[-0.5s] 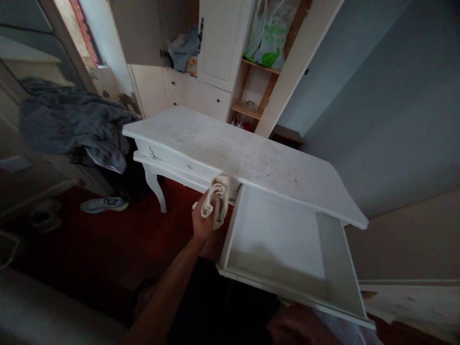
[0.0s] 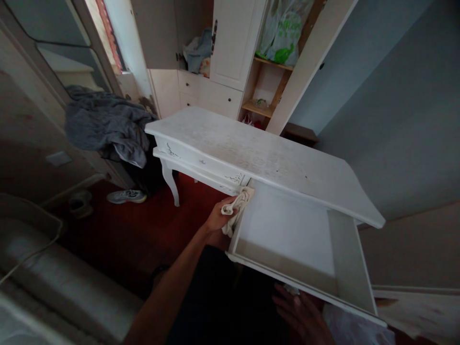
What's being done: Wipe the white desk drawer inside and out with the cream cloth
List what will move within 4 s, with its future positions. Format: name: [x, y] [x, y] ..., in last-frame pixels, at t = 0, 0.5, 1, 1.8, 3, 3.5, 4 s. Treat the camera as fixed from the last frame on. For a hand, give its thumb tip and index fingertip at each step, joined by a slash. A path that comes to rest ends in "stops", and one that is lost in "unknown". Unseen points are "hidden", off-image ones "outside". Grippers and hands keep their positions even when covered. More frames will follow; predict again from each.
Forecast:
cream cloth: [237, 208] [230, 217] [223, 227] [190, 241] hidden [254, 269] [294, 281]
white desk drawer: [300, 242] [300, 245] [298, 242] [296, 237] [292, 238] [303, 234] [303, 234]
right hand: [297, 292]/[286, 287] [297, 287]/[281, 285] [293, 287]/[282, 287] [294, 282]/[282, 289] [286, 291]/[277, 290] [248, 326]/[283, 251] [293, 304]/[302, 248]

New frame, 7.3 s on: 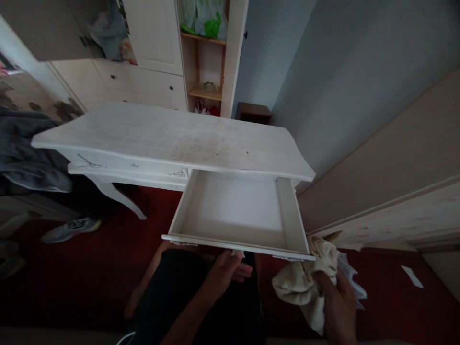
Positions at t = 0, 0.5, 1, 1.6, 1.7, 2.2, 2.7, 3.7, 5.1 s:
cream cloth: [310, 278] [295, 224] [262, 194] [241, 203] [240, 211] [204, 191] [198, 195] [251, 202] [285, 213]
white desk drawer: [239, 213] [240, 192] [241, 181] stops
left hand: [240, 250]/[242, 259] [243, 202]/[247, 215] [245, 181]/[245, 192] [192, 157]/[197, 161] [183, 145]/[188, 148] [177, 143]/[179, 146] stops
right hand: [316, 270]/[317, 263] [300, 218]/[304, 215] [263, 191]/[271, 185] [242, 207]/[238, 200] [243, 212]/[240, 202] [206, 194]/[203, 181] [203, 201]/[192, 188] [251, 203]/[242, 198] [288, 209]/[286, 200]

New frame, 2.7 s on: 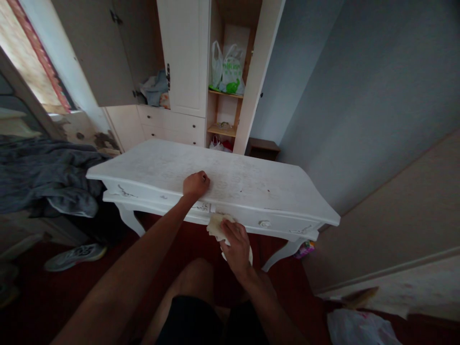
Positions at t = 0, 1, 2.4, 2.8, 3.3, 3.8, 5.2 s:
cream cloth: [222, 231] [273, 241] [313, 259] [302, 236] [283, 236] [286, 239] [292, 243]
right hand: [226, 238]/[217, 223] [273, 243]/[263, 235] [316, 254]/[312, 243] [305, 230]/[310, 217] [285, 233]/[284, 215] [290, 240]/[288, 225] [295, 234]/[295, 229]

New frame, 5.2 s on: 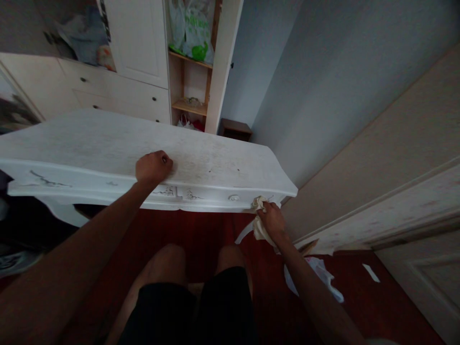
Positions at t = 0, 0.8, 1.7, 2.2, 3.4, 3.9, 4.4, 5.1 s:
cream cloth: [259, 218] [265, 159] [242, 158] stops
left hand: [168, 160]/[167, 162] [168, 160]/[168, 163] [167, 160]/[168, 164] [166, 154]/[167, 161] [155, 152]/[145, 163] [156, 156]/[145, 169] [193, 201]/[189, 214] [235, 196]/[240, 202]
right hand: [262, 209]/[262, 205] [266, 151]/[264, 145] [253, 152]/[251, 149] unknown

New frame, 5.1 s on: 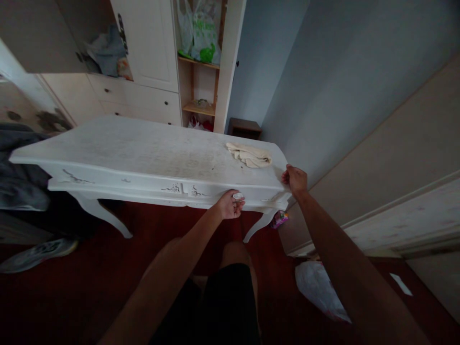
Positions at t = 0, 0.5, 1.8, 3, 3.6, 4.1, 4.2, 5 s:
cream cloth: [249, 155] [249, 155] [249, 155] [243, 154] [248, 170] [273, 214] [262, 213] [235, 204]
white desk drawer: [236, 196] [237, 203] [229, 231] stops
left hand: [238, 193]/[243, 199] [241, 211]/[246, 221] [227, 334]/outside [188, 157]/[189, 157] [188, 157]/[189, 160] [188, 158]/[190, 161] stops
right hand: [286, 162]/[285, 174] [285, 162]/[283, 174] [285, 165]/[283, 176] [258, 167]/[248, 146] [258, 177]/[253, 160] [271, 217]/[275, 205] [263, 216]/[267, 208] [235, 196]/[237, 192]

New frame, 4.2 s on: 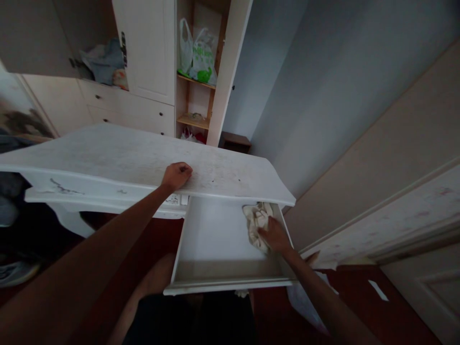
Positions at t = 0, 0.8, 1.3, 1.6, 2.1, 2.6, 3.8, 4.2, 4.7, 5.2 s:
cream cloth: [258, 224] [233, 216] [199, 222] [204, 238] [203, 267] [228, 266] [251, 236] [245, 225] [244, 221] [231, 220]
right hand: [259, 227]/[262, 219] [233, 208]/[234, 203] [191, 215]/[191, 206] [204, 242]/[194, 230] [205, 273]/[179, 275] [241, 270]/[223, 279] [259, 224]/[252, 221] [254, 240]/[247, 217] [257, 231]/[253, 211] unknown

